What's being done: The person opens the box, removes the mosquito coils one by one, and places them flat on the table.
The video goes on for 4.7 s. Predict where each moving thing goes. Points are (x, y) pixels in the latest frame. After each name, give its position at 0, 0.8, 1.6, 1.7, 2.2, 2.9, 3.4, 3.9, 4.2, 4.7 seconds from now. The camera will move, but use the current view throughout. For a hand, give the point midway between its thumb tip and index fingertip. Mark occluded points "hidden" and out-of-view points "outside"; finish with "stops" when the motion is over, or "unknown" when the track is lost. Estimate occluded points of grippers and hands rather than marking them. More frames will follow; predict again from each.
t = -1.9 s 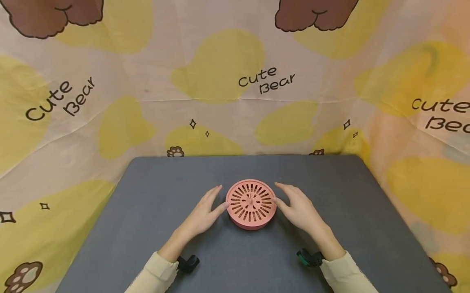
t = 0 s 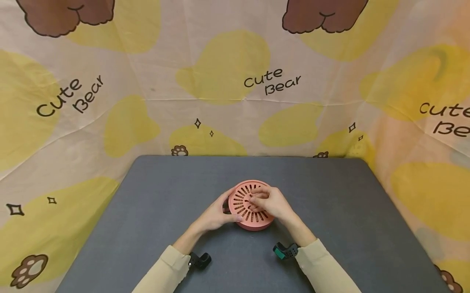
pink slotted round lid: (253, 203) (258, 198) (282, 192) (285, 191) (295, 181) (300, 171) (295, 174) stops
right hand: (248, 197) (254, 193) (277, 186) (281, 185) (291, 175) (298, 165) (294, 166) (294, 169) (297, 168) (300, 163)

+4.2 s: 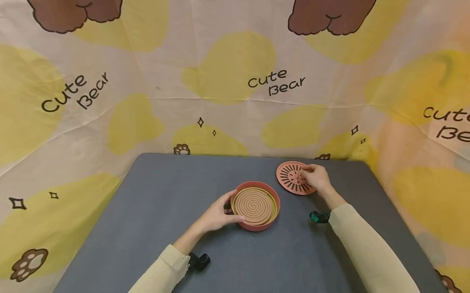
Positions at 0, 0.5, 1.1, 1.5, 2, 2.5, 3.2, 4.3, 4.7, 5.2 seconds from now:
right hand: (299, 169) (302, 164) (284, 168) (266, 177) (250, 188) (243, 196) (244, 197) (248, 195) (248, 194) (255, 187)

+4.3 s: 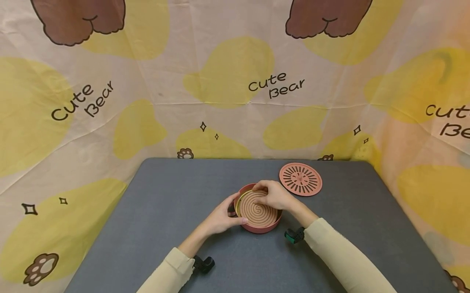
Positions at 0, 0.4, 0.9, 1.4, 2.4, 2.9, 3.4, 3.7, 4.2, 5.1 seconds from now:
tan spiral mosquito coil: (258, 208) (259, 208) (264, 203) (280, 197) (334, 188) (348, 192) stops
right hand: (250, 197) (251, 196) (257, 188) (275, 181) (335, 174) (350, 180) (350, 182) (349, 185) (337, 179) (294, 178)

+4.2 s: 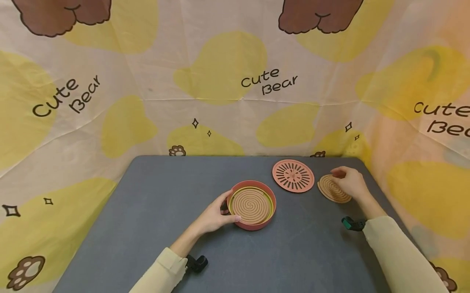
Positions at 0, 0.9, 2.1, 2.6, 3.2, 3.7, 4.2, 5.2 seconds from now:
right hand: (329, 175) (287, 175) (250, 186) (243, 191) (241, 193) (241, 195) (241, 197) (243, 192)

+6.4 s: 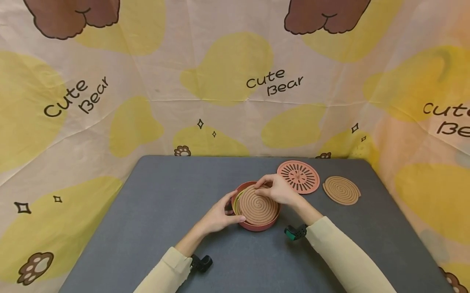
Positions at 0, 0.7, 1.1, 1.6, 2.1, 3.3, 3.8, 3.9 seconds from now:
tan spiral mosquito coil: (258, 204) (283, 193) (304, 192) (320, 200) (321, 210) stops
right hand: (252, 191) (280, 178) (302, 177) (318, 186) (317, 196) (304, 186) (284, 183) (278, 182)

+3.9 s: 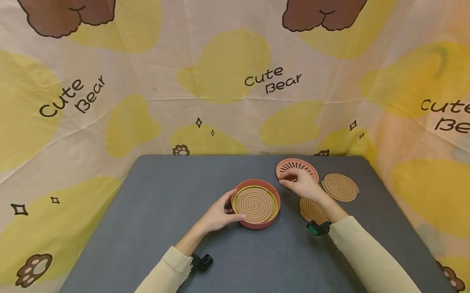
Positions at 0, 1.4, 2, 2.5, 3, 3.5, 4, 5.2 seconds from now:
tan spiral mosquito coil: (256, 205) (255, 206) (256, 207) (257, 207) (256, 206) (257, 208) (257, 207) (277, 196)
right hand: (277, 181) (243, 192) (243, 196) (245, 194) (246, 192) (247, 196) (248, 196) (274, 182)

